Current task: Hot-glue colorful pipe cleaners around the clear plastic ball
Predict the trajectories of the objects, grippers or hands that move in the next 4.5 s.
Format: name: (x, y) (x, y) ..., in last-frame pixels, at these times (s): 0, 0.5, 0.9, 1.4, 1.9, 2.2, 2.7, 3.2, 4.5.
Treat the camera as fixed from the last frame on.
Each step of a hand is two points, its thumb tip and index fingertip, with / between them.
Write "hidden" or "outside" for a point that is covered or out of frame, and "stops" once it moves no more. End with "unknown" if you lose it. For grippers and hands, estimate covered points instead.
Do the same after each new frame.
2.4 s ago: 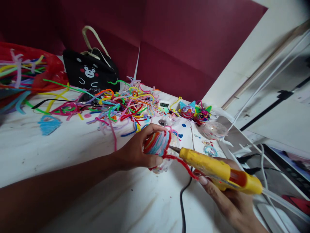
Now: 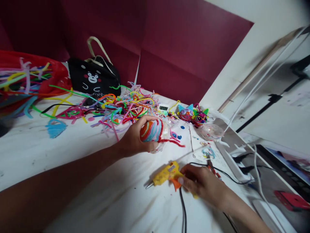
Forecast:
clear plastic ball wrapped in colorful pipe cleaners: (155, 133) (161, 143) (162, 148) (163, 153) (163, 161) (165, 167) (170, 163) (167, 155) (164, 156)
yellow hot glue gun: (169, 173) (175, 176) stops
red pipe cleaner: (168, 140) (173, 153) (174, 152) (174, 155) (175, 165) (177, 174) (180, 168) (176, 157) (173, 160)
left hand: (158, 145)/(157, 121) (161, 158)/(164, 130) (159, 162)/(169, 136) (162, 168)/(173, 141) (161, 175)/(178, 148) (156, 179)/(181, 154) (159, 177)/(182, 149) (166, 164)/(174, 141) (162, 167)/(173, 147)
right hand: (177, 177)/(179, 180) (181, 155)/(180, 156) (180, 149)/(180, 152) (180, 151)/(180, 154) (177, 159)/(181, 154) (180, 170)/(179, 145) (183, 164)/(188, 149) (175, 162)/(184, 151) (177, 160)/(179, 164)

